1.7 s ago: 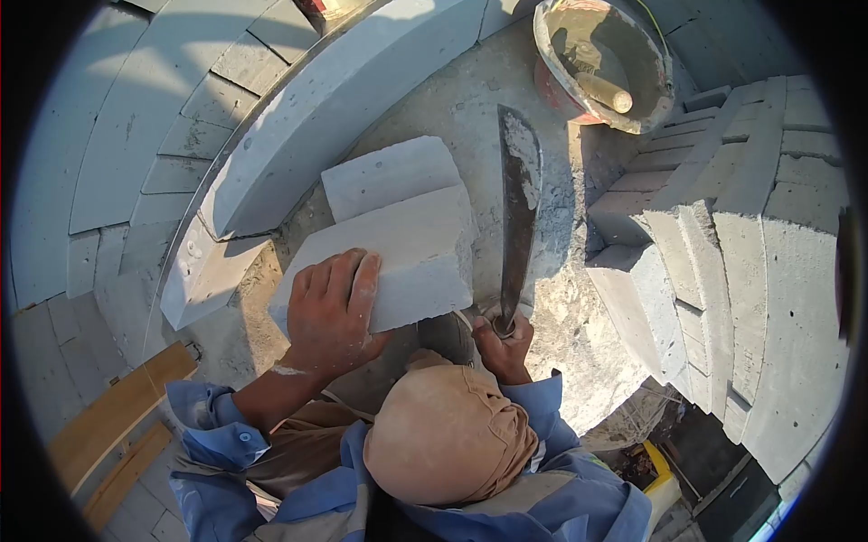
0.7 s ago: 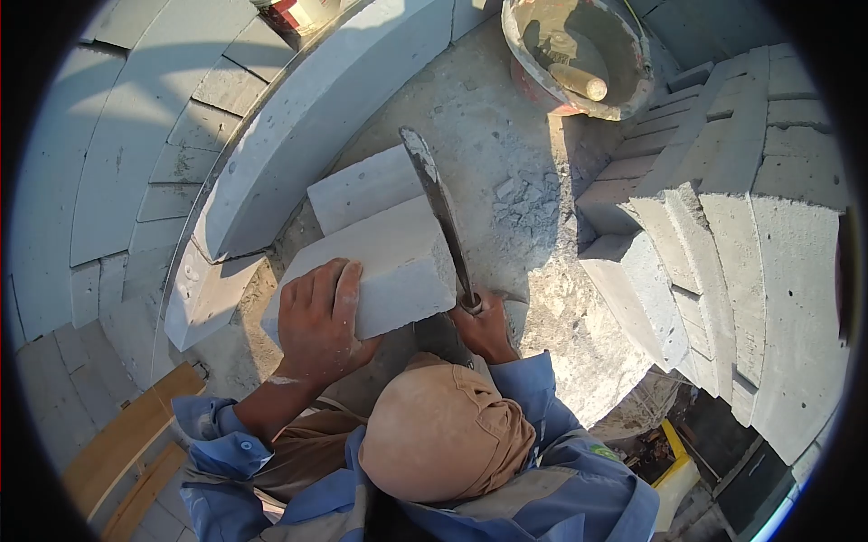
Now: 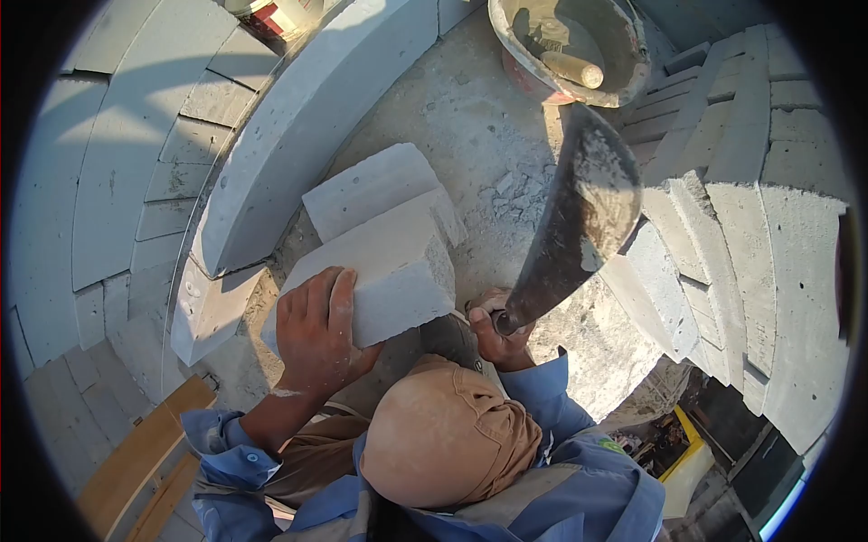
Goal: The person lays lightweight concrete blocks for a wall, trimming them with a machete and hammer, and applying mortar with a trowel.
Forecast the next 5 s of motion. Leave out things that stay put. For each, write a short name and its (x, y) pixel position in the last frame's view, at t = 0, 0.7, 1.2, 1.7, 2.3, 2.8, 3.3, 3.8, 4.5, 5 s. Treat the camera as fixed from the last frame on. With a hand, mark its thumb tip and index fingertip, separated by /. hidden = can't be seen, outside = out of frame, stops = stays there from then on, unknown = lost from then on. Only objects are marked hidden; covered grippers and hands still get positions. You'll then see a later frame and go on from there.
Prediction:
grey concrete block with chipped end: (369, 276) (367, 270) (361, 250) (362, 251) (363, 251) (366, 250) stops
machete: (576, 224) (528, 195) (560, 177) (432, 210) (511, 199) (431, 215) (441, 197) (431, 211) (438, 206) (445, 188)
left hand: (375, 332)/(351, 272) (372, 328)/(349, 265) (356, 290)/(330, 223) (356, 285)/(327, 219) (358, 285)/(331, 219) stops
right hand: (464, 309)/(473, 311) (462, 304)/(475, 308) (468, 297)/(482, 301) (457, 292)/(466, 292) (459, 289)/(468, 292) (453, 289)/(461, 291) (453, 291)/(464, 296) (450, 291)/(461, 293) (454, 285)/(465, 290) (447, 288)/(453, 286)

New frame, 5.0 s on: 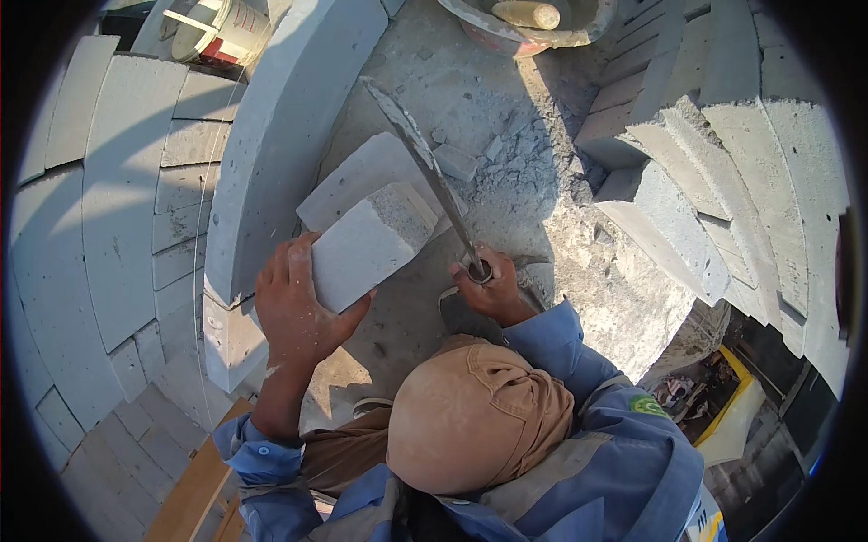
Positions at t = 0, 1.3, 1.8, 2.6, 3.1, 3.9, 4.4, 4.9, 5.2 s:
grey concrete block with chipped end: (358, 252) (358, 253) (354, 278) (355, 277) (358, 275) (361, 272) (360, 267) stops
machete: (430, 169) (430, 144) (457, 192) (468, 188) (424, 191) (441, 165) (414, 185) (438, 169) (431, 174)
left hand: (357, 289)/(316, 235) (360, 295)/(316, 240) (385, 333)/(339, 279) (383, 326)/(336, 273) (383, 329)/(334, 272) (380, 332)/(337, 271) (379, 330)/(335, 268) (385, 324)/(336, 269) (382, 318)/(334, 265)
right hand: (453, 270)/(460, 266) (457, 264)/(469, 266) (472, 293)/(479, 296) (466, 285)/(474, 286) (456, 273)/(465, 272) stops

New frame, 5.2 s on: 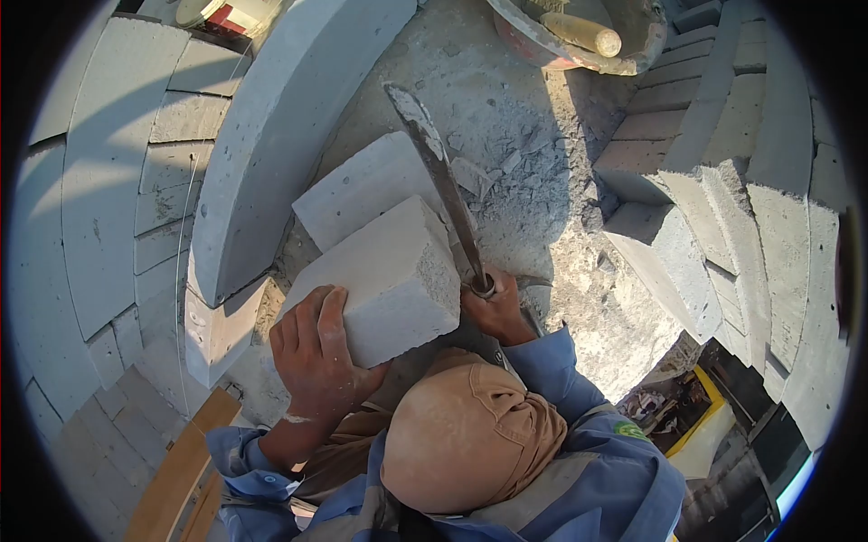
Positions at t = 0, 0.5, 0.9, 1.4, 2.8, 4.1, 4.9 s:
machete: (443, 183) (424, 200) (420, 189) (421, 198) (388, 180) (423, 172) (409, 191)
left hand: (384, 341)/(339, 287) (377, 335)/(332, 276) (364, 314)/(320, 249) stops

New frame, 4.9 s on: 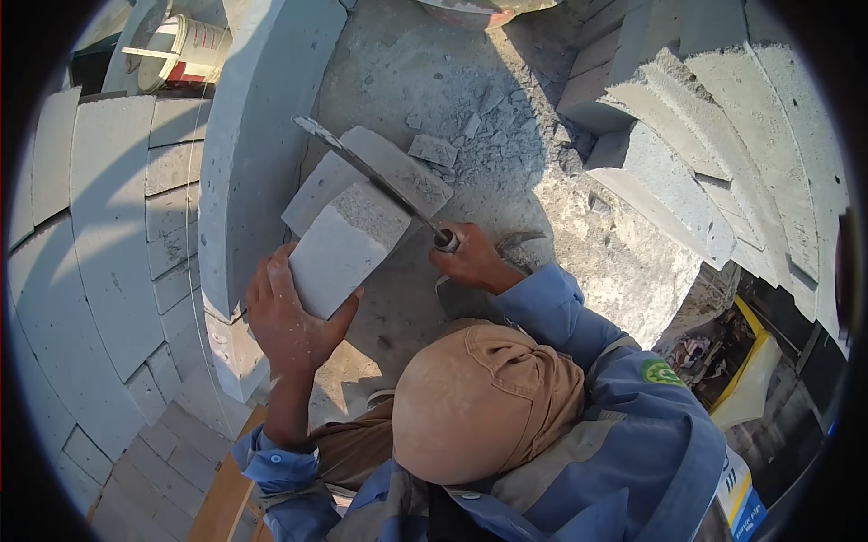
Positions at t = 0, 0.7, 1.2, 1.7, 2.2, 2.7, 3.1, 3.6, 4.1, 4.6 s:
grey concrete block with chipped end: (338, 255) (339, 253) (338, 252) (337, 254) (339, 255) (340, 255) (338, 255) (314, 278) (306, 306) (295, 452)
machete: (374, 178) (372, 158) (391, 180) (365, 177) (390, 179) (334, 175) (390, 186) (395, 169) (489, 123) (480, 127)
left hand: (351, 294)/(289, 247) (351, 294)/(290, 247) (348, 291)/(290, 244) (349, 293)/(290, 244) (348, 291)/(290, 245) (348, 294)/(292, 246) (346, 291)/(289, 242) (343, 293)/(286, 251) (346, 328)/(285, 285) (318, 456)/(278, 442)
right hand: (435, 254)/(443, 251) (437, 246)/(443, 242) (439, 255)/(448, 253) (434, 256)/(442, 254) (437, 244)/(443, 241) (421, 260)/(430, 251) (444, 255)/(450, 250) (443, 251)/(453, 251) (510, 185)/(533, 162) (512, 189)/(531, 159)

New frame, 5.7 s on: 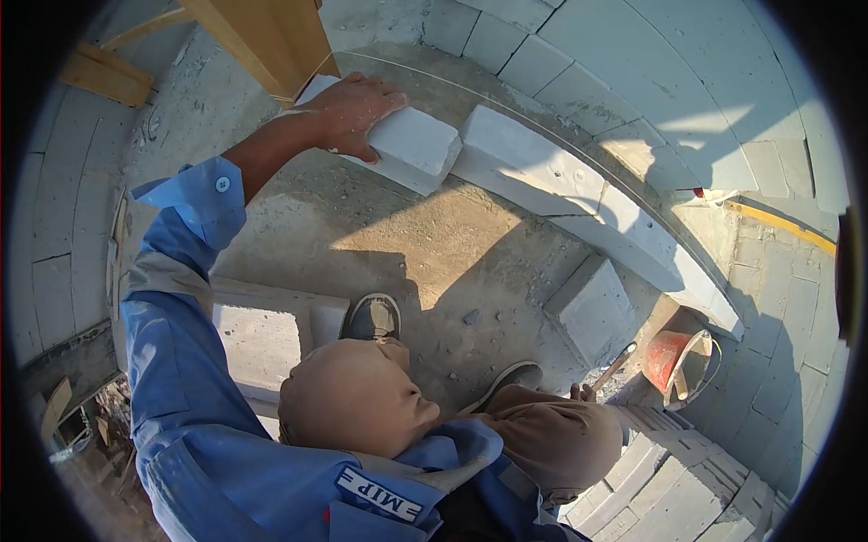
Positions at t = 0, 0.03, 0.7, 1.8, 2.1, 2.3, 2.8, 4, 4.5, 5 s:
grey concrete block with chipped end: (384, 134) (384, 134) (384, 144) (504, 275) (617, 340) (644, 355) (633, 359) stops
machete: (610, 371) (610, 371) (609, 375) (605, 375) (605, 376) (605, 378) (674, 372) (668, 374) (643, 368) (640, 360)
left hand: (365, 159)/(402, 105) (366, 157)/(403, 103) (365, 166)/(398, 105) (461, 291)/(519, 238) (591, 354)/(634, 312) (626, 368)/(659, 332) (616, 366)/(651, 342) stops
right hand: (572, 382)/(583, 383) (572, 381)/(583, 382) (570, 387)/(579, 389) (565, 390)/(575, 396) (569, 407)/(581, 409) (574, 407)/(578, 409) (638, 419)/(624, 404) (631, 424)/(613, 404) (619, 407)/(600, 398) (615, 401)/(595, 389)

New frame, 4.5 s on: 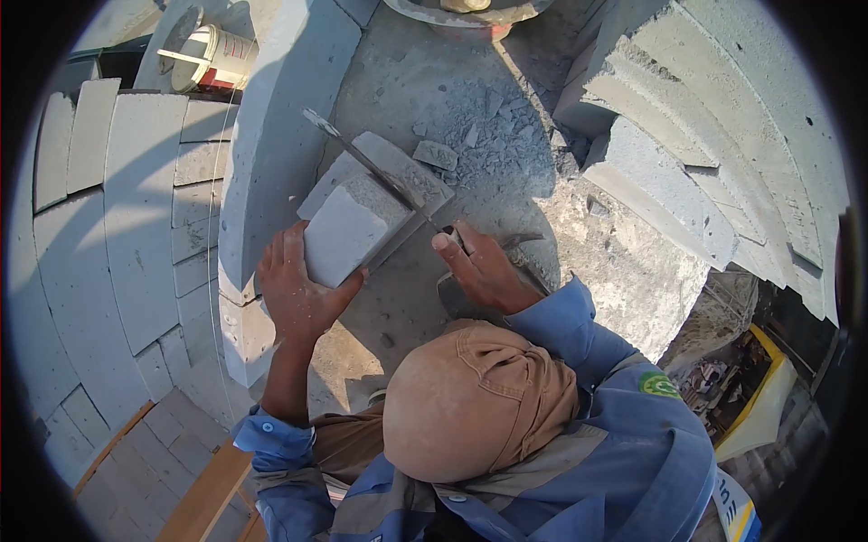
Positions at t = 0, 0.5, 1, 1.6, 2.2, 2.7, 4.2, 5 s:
machete: (380, 176) (378, 169) (367, 151) (367, 168) (396, 176) (379, 170) (384, 174) (360, 170)

